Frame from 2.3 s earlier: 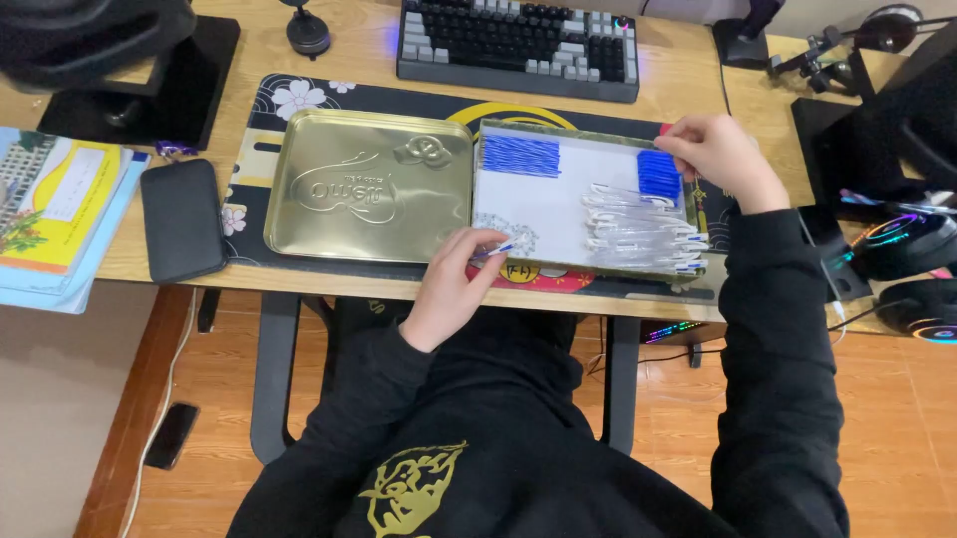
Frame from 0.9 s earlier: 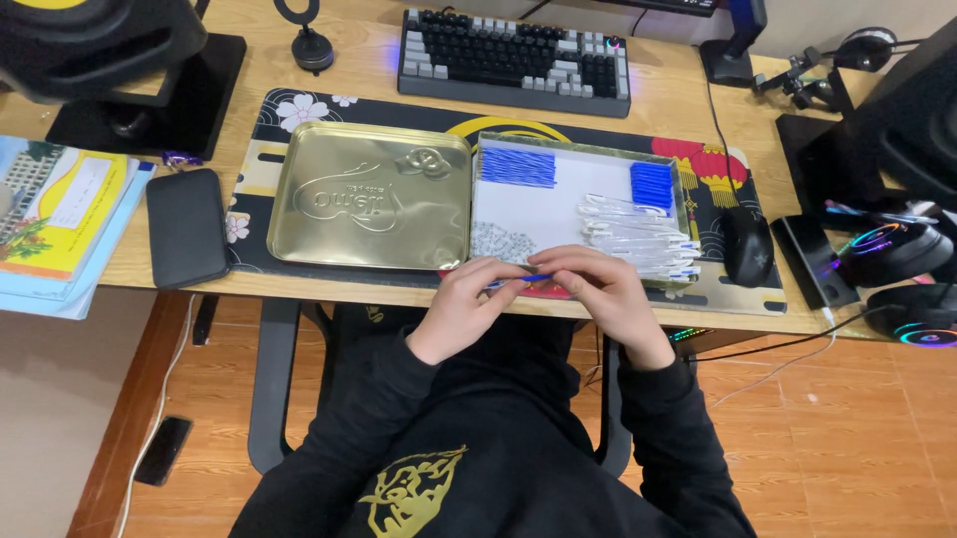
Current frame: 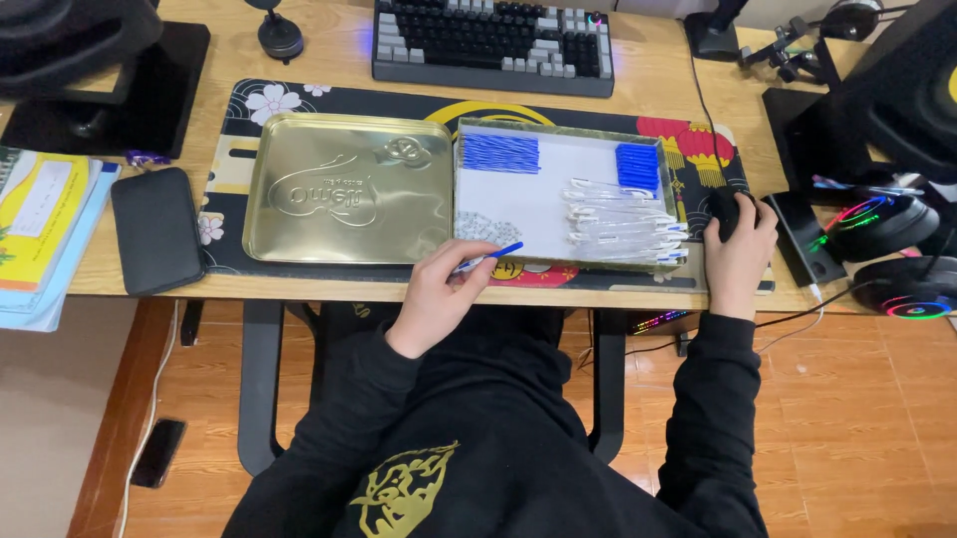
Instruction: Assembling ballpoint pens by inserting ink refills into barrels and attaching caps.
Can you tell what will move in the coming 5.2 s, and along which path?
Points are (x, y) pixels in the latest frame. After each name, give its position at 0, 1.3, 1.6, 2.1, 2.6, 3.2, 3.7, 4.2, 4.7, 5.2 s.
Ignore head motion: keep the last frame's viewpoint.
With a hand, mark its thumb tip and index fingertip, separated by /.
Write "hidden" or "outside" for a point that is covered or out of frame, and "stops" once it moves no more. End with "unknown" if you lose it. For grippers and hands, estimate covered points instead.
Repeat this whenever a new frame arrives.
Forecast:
clear pen with white clip: (474, 262) (478, 272) (475, 278) (482, 286) (477, 286) (493, 256) (477, 239) (478, 243) (468, 241) (460, 243)
blue pen plunger cap: (507, 250) (516, 264) (513, 270) (509, 279) (503, 280) (521, 254) hidden hidden hidden hidden
left hand: (493, 263)/(499, 251) (498, 274)/(503, 260) (498, 278)/(502, 267) (509, 287)/(515, 269) (508, 289)/(512, 263) (492, 263)/(500, 245) (483, 250)/(482, 228) (482, 251)/(479, 236) (475, 247)/(469, 236) (473, 247)/(469, 234)
right hand: (715, 222)/(739, 197) (536, 267)/(537, 255) (529, 273)/(530, 265) (512, 281)/(512, 278) (508, 278)/(505, 274) (534, 265)/(526, 249) (516, 268)/(506, 233) (517, 269)/(511, 225) (511, 275)/(522, 218) (507, 277)/(524, 216)

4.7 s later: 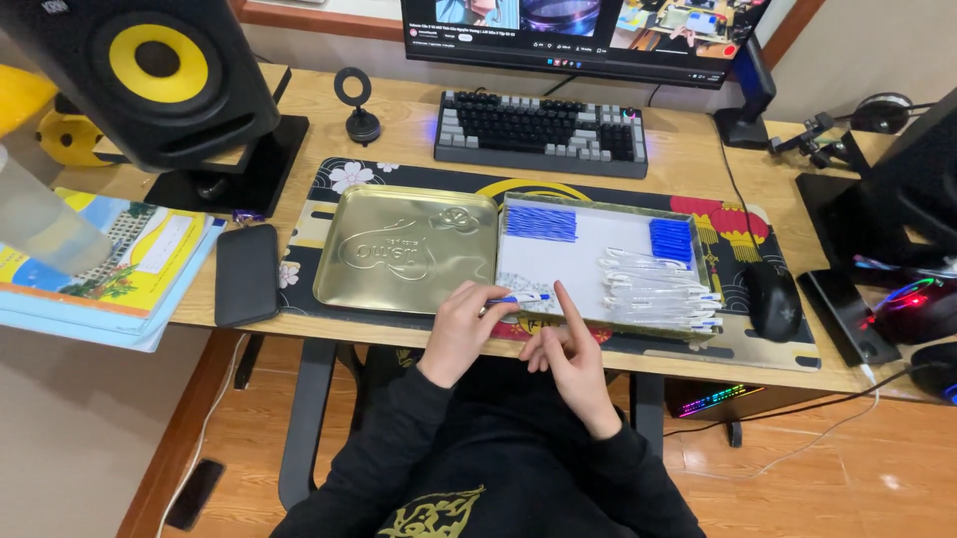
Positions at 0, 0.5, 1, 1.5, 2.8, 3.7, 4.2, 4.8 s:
clear pen with white clip: (508, 299) (501, 301) (500, 300) (480, 268) (346, 204) (345, 227) stops
left hand: (514, 305)/(509, 295) (512, 305)/(510, 293) (510, 307)/(507, 285) (483, 279)/(479, 265) (338, 210)/(341, 203) (407, 238)/(419, 227) (473, 276)/(484, 267) (475, 276)/(485, 268)
right hand: (546, 333)/(558, 282) (542, 335)/(560, 280) (537, 337)/(536, 294) (544, 331)/(531, 305) (660, 317)/(659, 292) (738, 276)/(731, 272) (638, 253)/(638, 252) (658, 219)/(659, 210)

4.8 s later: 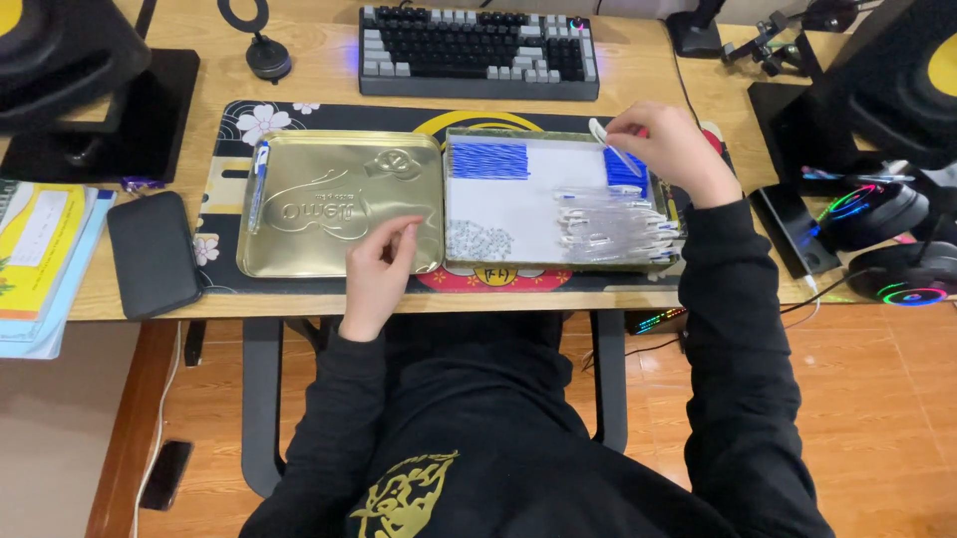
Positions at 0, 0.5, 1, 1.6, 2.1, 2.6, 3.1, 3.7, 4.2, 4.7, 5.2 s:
clear pen with white clip: (616, 149) (467, 229) (440, 218) (441, 209) (445, 207) (438, 221) (469, 252) (471, 254) (468, 252) (455, 242) (442, 234)
left hand: (411, 231)/(422, 220) (462, 261)/(465, 237) (439, 242)/(445, 218) (439, 242)/(444, 210) (439, 243)/(447, 217) (437, 242)/(453, 245) (467, 260)/(477, 253) (470, 261)/(478, 248) (471, 261)/(480, 240) (455, 250)/(462, 228) (445, 246)/(452, 224)
right hand: (606, 146)/(607, 135) (464, 230)/(450, 213) (502, 232)/(502, 229) (494, 232)/(502, 230) (502, 233)/(507, 230) (497, 216)/(505, 213) (512, 209)/(495, 195) (496, 234)/(497, 221) (494, 241)/(494, 233) (489, 177)/(479, 167) (491, 181)/(489, 183)

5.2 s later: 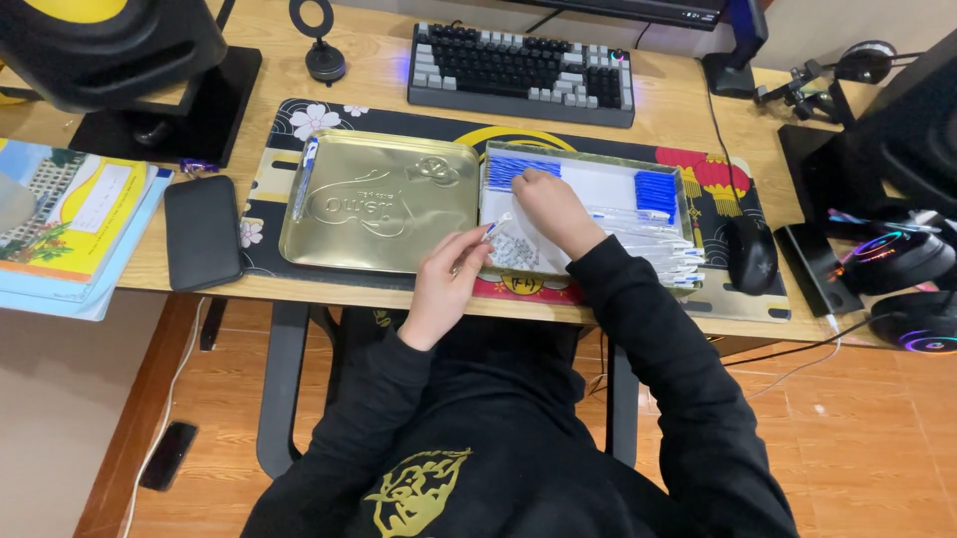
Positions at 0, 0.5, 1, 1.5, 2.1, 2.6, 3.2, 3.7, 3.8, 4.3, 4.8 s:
clear pen with white clip: (481, 236) (470, 231) (454, 224) (460, 246) (486, 241) (490, 249) (486, 244) (485, 248) stops
thin blue ink refill: hidden hidden (485, 231) (524, 233) (593, 191) (555, 202) hidden hidden hidden hidden hidden
left hand: (483, 248)/(492, 228) (474, 241)/(476, 223) (480, 241)/(468, 217) (490, 251)/(485, 248) (487, 254)/(490, 231) (494, 259)/(497, 238) (491, 252)/(494, 231) (494, 253)/(497, 233) (495, 254)/(498, 234) (496, 253)/(497, 234) (506, 265)/(502, 240)
right hand: (525, 194)/(523, 196) (531, 205)/(524, 197) (514, 246)/(496, 245) (530, 234)/(526, 211) (599, 190)/(601, 166) (541, 209)/(540, 194) (643, 183)/(656, 180) (647, 183)/(653, 175) (638, 185)/(648, 180) (647, 182)/(651, 182) (639, 175)/(630, 172)

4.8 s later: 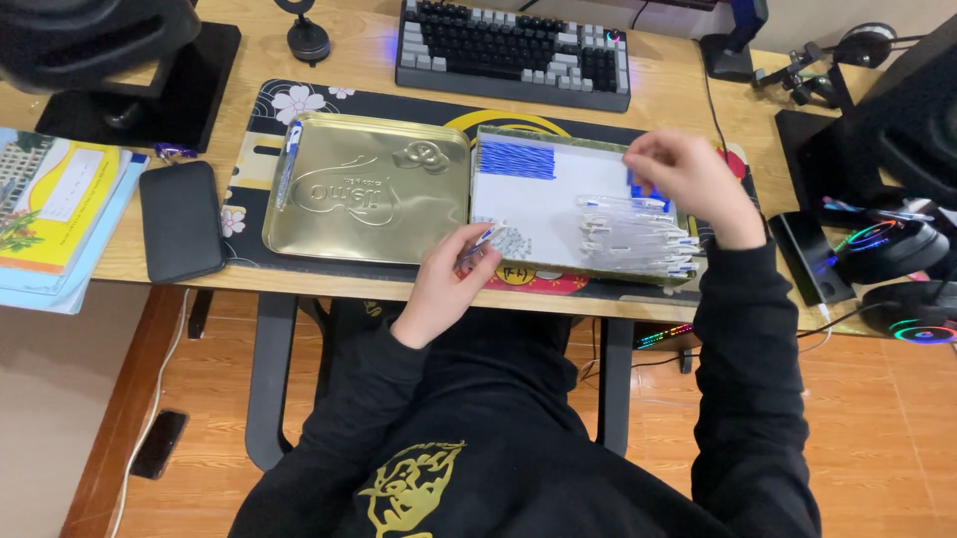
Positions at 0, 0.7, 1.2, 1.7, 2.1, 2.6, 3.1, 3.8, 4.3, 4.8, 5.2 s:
clear pen with white clip: (480, 242) (495, 267) (493, 258) (489, 264) (494, 260) (497, 258) (500, 253) (489, 244) stops
blue pen plunger cap: (636, 175) (529, 262) (570, 234) (548, 239) (545, 241) (532, 244) (533, 245) hidden hidden hidden hidden
left hand: (497, 257)/(492, 231) (513, 274)/(515, 262) (508, 264)/(512, 241) (502, 267)/(507, 250) (503, 267)/(507, 252) (503, 266)/(507, 251) (496, 257)/(503, 243) (490, 249)/(490, 235) (484, 242)/(483, 232) (492, 243)/(489, 218) (493, 243)/(489, 221)
right hand: (633, 163)/(624, 160) (526, 268)/(528, 255) (574, 235)/(578, 209) (549, 243)/(563, 212) (555, 240)/(555, 227) (535, 246)/(534, 235) (535, 249)/(533, 240) (529, 271)/(526, 233) (547, 268)/(557, 221) (525, 273)/(523, 231) (530, 274)/(521, 233)

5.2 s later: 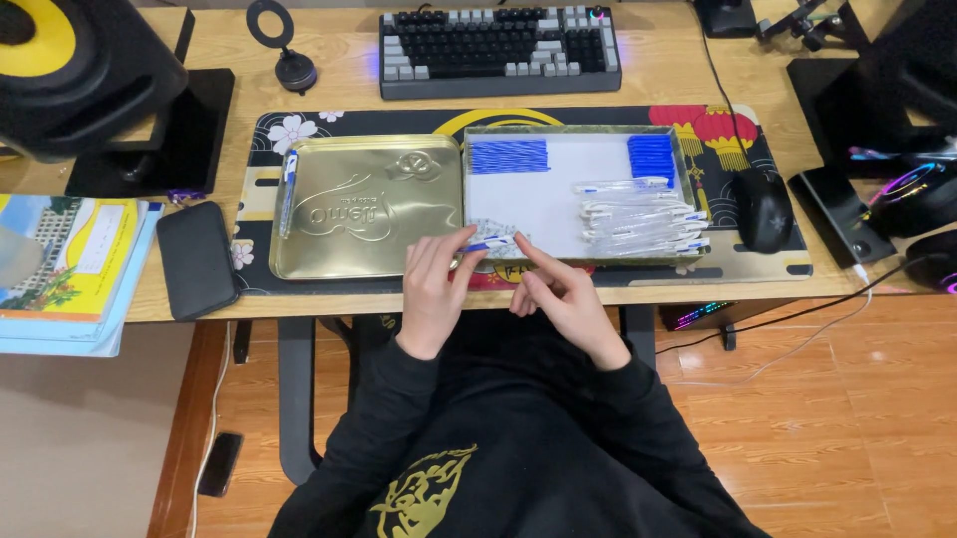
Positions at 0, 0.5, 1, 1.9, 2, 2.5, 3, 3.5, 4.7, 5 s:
clear pen with white clip: (476, 247) (478, 245) (484, 219) (325, 149) (296, 154) (296, 167) (304, 160) hidden (290, 188) (290, 188)
clear pen barrel with white clip: hidden hidden hidden hidden hidden (603, 188) (603, 188) (609, 186) (541, 147) (476, 189)
left hand: (484, 251)/(476, 230) (482, 250)/(471, 244) (499, 221)/(471, 175) (327, 167)/(323, 146) (293, 165)/(291, 141) (304, 182)/(290, 174) (302, 176)/(292, 164) (337, 161)/(327, 147) (509, 208)/(512, 183) (461, 216)/(456, 196)
right hand: (526, 276)/(511, 237) (534, 270)/(520, 237) (541, 262)/(534, 216) (545, 261)/(524, 253) (541, 259)/(525, 254) (548, 257)/(528, 249) (551, 258)/(532, 251) (629, 187)/(618, 181) (544, 170)/(537, 141) (520, 223)/(511, 213)

